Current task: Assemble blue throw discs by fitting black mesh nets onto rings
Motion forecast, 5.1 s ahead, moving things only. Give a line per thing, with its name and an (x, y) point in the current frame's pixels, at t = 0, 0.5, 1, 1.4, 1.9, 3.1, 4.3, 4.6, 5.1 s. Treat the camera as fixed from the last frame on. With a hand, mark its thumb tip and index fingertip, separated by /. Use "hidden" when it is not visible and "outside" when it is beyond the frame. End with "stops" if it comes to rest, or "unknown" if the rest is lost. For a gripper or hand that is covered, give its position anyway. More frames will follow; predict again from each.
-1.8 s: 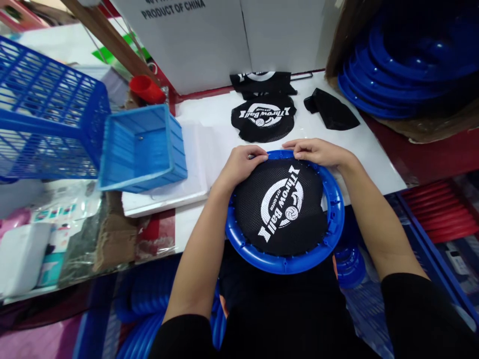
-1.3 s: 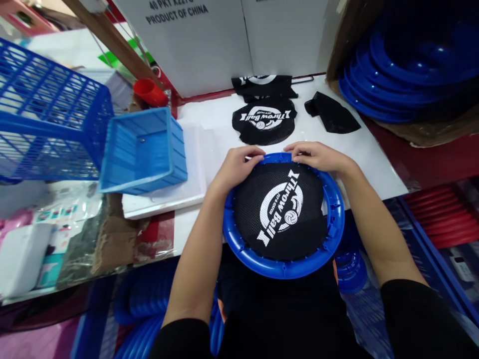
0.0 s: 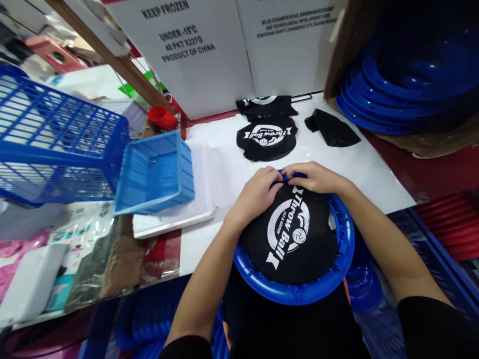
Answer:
left hand: (281, 184)/(283, 185) (279, 175)/(281, 181) (277, 175)/(281, 169) (276, 177)/(281, 175) (273, 177)/(275, 178) (288, 200)/(272, 191) (260, 181)/(261, 185) (260, 181)/(264, 180) (263, 178)/(268, 180)
right hand: (288, 183)/(287, 184) (287, 175)/(289, 180) (286, 175)/(290, 180) (288, 177)/(291, 181) (293, 174)/(285, 172) (295, 189)/(287, 182) (287, 172)/(291, 176) stops

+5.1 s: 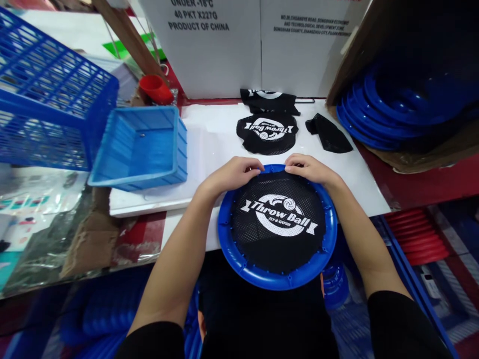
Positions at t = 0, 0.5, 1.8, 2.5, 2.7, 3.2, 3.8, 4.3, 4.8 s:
left hand: (261, 171)/(264, 174) (266, 172)/(265, 176) (263, 169)/(262, 173) (264, 168)/(264, 172) (264, 170)/(264, 173) (264, 167)/(264, 172) (264, 170)/(263, 173) (268, 173)/(270, 174) (268, 178)/(274, 174)
right hand: (284, 169)/(288, 172) (286, 169)/(288, 172) (285, 170)/(287, 172) (277, 166)/(281, 170) (277, 167)/(281, 170) (279, 169)/(282, 171) (279, 170)/(282, 172) (280, 169)/(278, 172) (278, 177)/(279, 181)

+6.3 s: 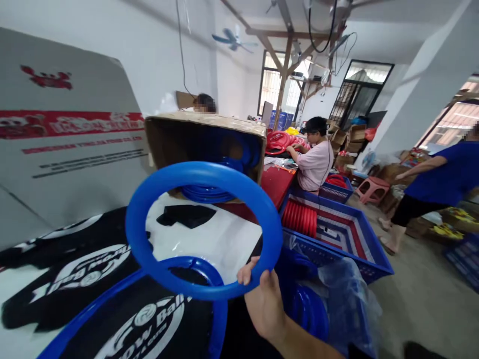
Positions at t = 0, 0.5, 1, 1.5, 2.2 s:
blue ring with black mesh net: hidden hidden (159, 358) outside hidden
smooth blue cover ring: (204, 230) outside (165, 358) outside hidden
right hand: (266, 265)/(250, 259) (225, 310)/(214, 311) (232, 341)/(216, 334) outside outside

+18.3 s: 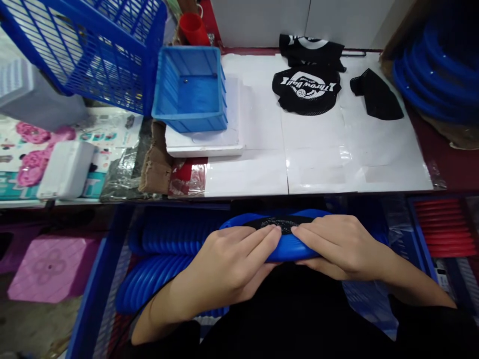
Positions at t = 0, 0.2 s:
left hand: (277, 254)/(285, 233) (261, 252)/(263, 216)
right hand: (300, 259)/(291, 236) (308, 248)/(301, 222)

